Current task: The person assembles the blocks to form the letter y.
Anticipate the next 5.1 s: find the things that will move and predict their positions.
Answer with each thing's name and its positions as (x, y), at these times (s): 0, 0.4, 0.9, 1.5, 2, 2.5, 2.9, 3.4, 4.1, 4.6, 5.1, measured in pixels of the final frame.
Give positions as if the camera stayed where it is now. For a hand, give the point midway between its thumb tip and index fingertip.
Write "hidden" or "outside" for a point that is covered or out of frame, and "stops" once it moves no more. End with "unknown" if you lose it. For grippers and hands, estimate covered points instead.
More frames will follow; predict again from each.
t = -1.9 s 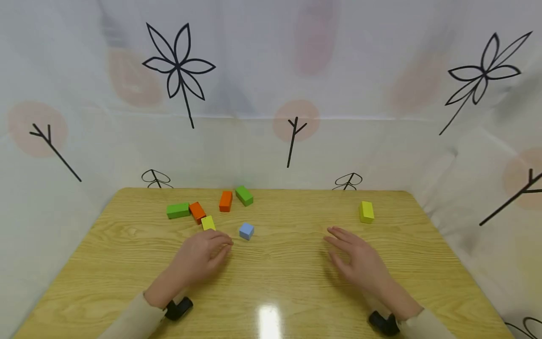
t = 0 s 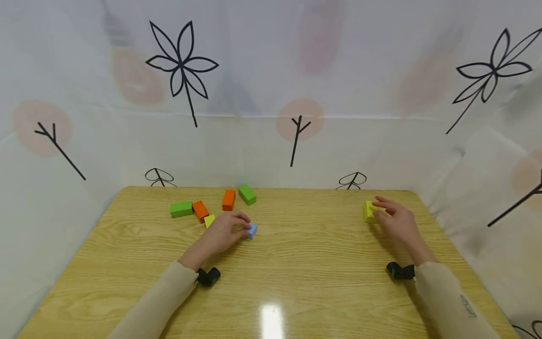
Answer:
yellow rectangular block: (369, 211) (369, 211) (370, 212) (370, 212) (359, 214) (339, 217) (326, 218) (314, 217) (307, 216) stops
right hand: (382, 208) (381, 210) (379, 214) (380, 216) (369, 217) (349, 221) (335, 223) (322, 222) (315, 218) stops

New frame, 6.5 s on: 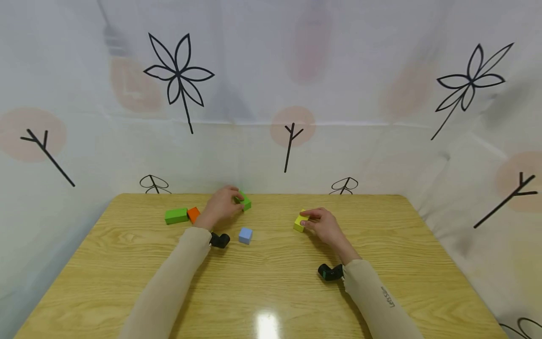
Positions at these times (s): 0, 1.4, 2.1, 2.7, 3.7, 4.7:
green rectangular block: (245, 202) (252, 205) (278, 224) (289, 238) (292, 240) (294, 238)
left hand: (251, 204) (259, 207) (284, 227) (296, 242) stops

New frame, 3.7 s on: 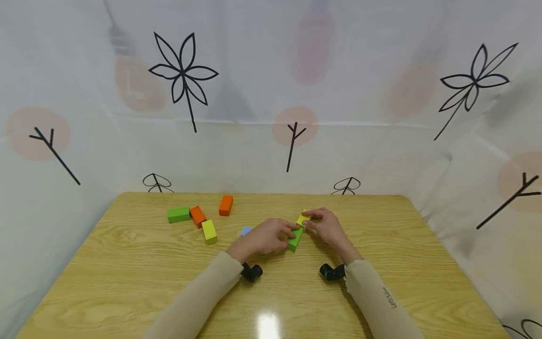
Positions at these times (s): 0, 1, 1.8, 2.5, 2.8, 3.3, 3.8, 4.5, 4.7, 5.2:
light blue cube: (246, 231) (246, 231) (246, 231) (246, 231) (246, 231) (246, 231) (250, 238) (253, 238) (257, 239) (270, 246)
left hand: (300, 242) (301, 240) (302, 239) (278, 227) (264, 228) (255, 239) (254, 240) (257, 241) (262, 243) (275, 250)

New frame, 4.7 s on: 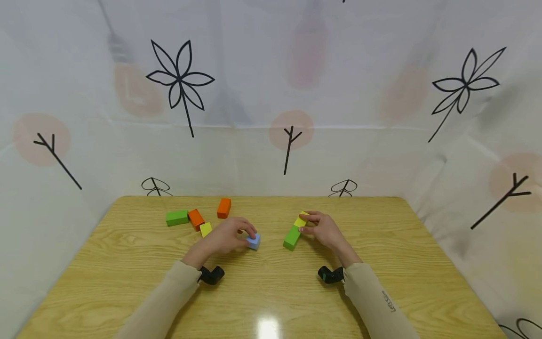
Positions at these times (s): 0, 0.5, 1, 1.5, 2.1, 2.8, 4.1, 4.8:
light blue cube: (253, 241) (266, 248) (281, 253) (283, 252) stops
left hand: (260, 245) (272, 252) (287, 256) (290, 256) (292, 256) (293, 255) (243, 238) (215, 240)

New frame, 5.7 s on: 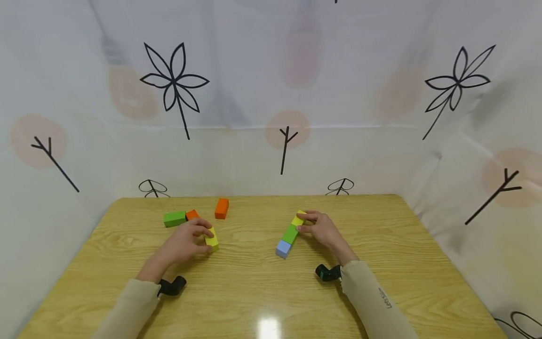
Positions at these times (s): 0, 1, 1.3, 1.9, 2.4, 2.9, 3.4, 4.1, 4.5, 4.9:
yellow rectangular block: (212, 238) (248, 234) (258, 237) (268, 236) stops
left hand: (219, 246) (256, 240) (267, 242) (276, 242) (279, 242) (279, 243) (280, 242) (259, 223) (243, 210) (236, 207)

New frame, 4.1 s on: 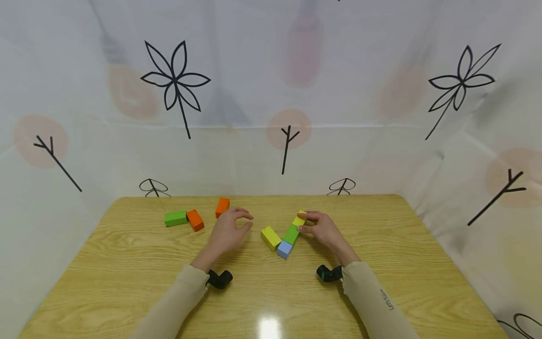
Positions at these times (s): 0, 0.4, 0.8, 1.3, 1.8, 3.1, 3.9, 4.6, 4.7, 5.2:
orange rectangular block: (223, 206) (223, 206) (223, 206) (223, 206) (222, 206) (237, 216) (253, 224) (255, 225) stops
left hand: (260, 223) (245, 210) (237, 207) (233, 205) (233, 206) (245, 218) (259, 226) (260, 227) stops

